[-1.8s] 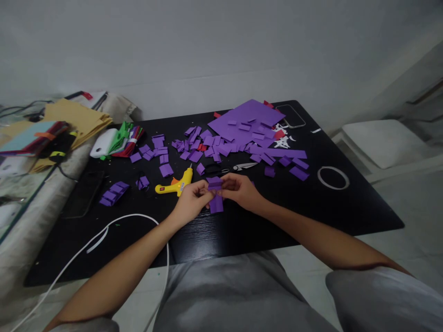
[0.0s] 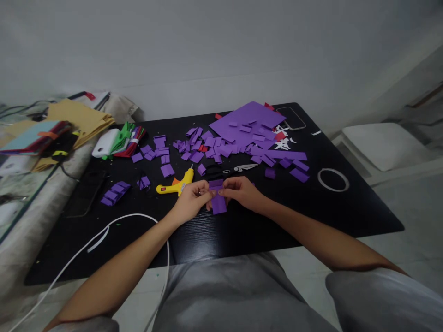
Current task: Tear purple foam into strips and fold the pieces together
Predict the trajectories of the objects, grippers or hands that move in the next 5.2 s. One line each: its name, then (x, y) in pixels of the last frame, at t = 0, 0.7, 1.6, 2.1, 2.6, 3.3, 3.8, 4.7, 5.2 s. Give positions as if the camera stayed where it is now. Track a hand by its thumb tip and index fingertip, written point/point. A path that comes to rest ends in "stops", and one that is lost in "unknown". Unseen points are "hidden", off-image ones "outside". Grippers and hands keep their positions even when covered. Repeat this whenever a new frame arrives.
left hand: (222, 193)/(210, 198) (224, 193)/(215, 198) (216, 190)/(213, 179) (217, 190)/(215, 196) (209, 184)/(205, 183) (211, 183)/(209, 183) (214, 186)/(214, 180) (213, 188)/(216, 187) (219, 187)/(213, 185)
right hand: (216, 194)/(223, 194) (218, 188)/(222, 178) (221, 185)/(223, 176) (221, 182)/(225, 174) (219, 186)/(225, 182) (218, 188)/(228, 182) (217, 190)/(217, 181) (220, 187)/(219, 183) (218, 190)/(224, 180)

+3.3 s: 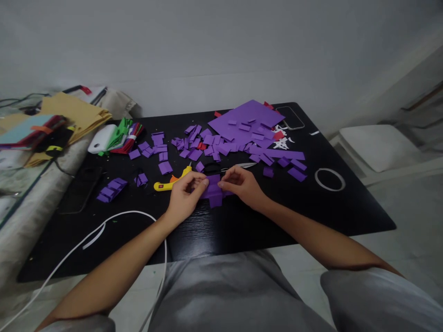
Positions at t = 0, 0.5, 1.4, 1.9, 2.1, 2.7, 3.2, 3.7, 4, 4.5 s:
left hand: (209, 181)/(208, 181) (212, 184)/(213, 178) (211, 185)/(214, 185) (217, 185)/(211, 183) (218, 186)/(211, 184) (217, 189)/(211, 185) stops
right hand: (217, 186)/(226, 180) (216, 188)/(216, 179) (219, 185)/(218, 180) (217, 188)/(223, 178) (217, 187)/(220, 181) (217, 189)/(221, 182) (217, 189)/(219, 183) (216, 191)/(219, 182) (215, 191)/(218, 180) (215, 189)/(217, 185)

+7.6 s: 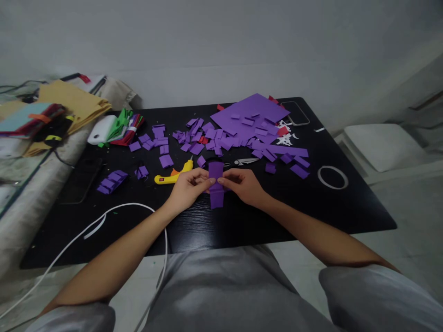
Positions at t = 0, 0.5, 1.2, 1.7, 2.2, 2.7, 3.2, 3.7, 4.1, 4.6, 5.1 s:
right hand: (215, 181)/(218, 183) (215, 180)/(218, 181) (218, 180)/(223, 181) (216, 185)/(221, 183) (217, 184)/(221, 182) (220, 180)/(224, 181) (216, 183)/(221, 184) (222, 175)/(225, 176) (216, 181)/(221, 181) stops

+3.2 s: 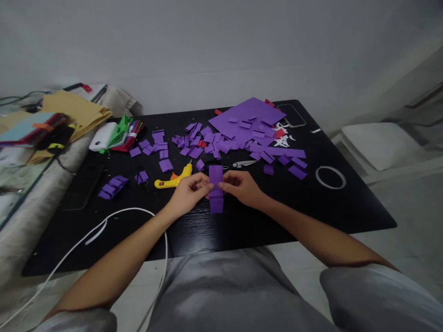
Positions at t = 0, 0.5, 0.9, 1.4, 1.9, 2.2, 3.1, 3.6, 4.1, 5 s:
right hand: (215, 186)/(220, 187) (220, 178)/(224, 178) (215, 183)/(220, 184) (215, 183)/(220, 182) (215, 184)/(220, 183) (215, 184)/(220, 183) (214, 186)/(220, 184) stops

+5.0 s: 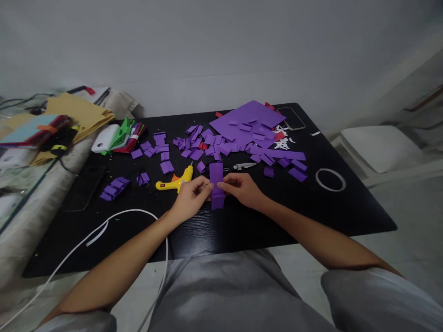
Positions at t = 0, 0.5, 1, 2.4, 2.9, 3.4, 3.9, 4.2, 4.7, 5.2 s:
left hand: (215, 184)/(209, 192) (213, 182)/(210, 176) (207, 175)/(200, 178) (212, 186)/(208, 183) (211, 187)/(209, 182) (209, 195)/(213, 183) (218, 193)/(217, 182) (213, 189)/(214, 178) (210, 186)/(214, 176) (209, 184)/(213, 179)
right hand: (215, 186)/(220, 189) (216, 188)/(219, 185) (215, 194)/(214, 185) (222, 180)/(219, 175) (220, 180)/(217, 174) (223, 176)/(222, 172) (222, 177)/(220, 177) (223, 177)/(219, 167) (223, 179)/(219, 168) (220, 180)/(218, 171)

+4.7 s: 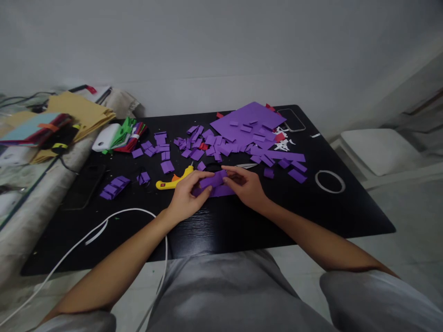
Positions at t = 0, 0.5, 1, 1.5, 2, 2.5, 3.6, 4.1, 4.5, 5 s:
folded purple foam strip: (213, 181) (214, 180) (213, 183) (214, 186) (215, 191) (212, 198) (215, 194) (215, 196) (216, 197) (219, 202)
left hand: (210, 186)/(214, 176) (210, 184)/(214, 179) (212, 182)/(216, 179) (214, 186)/(220, 179) (207, 189)/(214, 180) (210, 199)/(219, 189) (212, 193)/(214, 188) (212, 194)/(214, 189) (213, 195)/(215, 188) (215, 198)/(218, 192)
right hand: (223, 179)/(219, 168) (221, 180)/(218, 171) (219, 183)/(216, 175) (219, 182)/(218, 175) (219, 182)/(216, 178) (216, 192)/(213, 184) (217, 188)/(217, 189) (216, 191)/(216, 190) (216, 191)/(218, 191) (217, 195)/(217, 194)

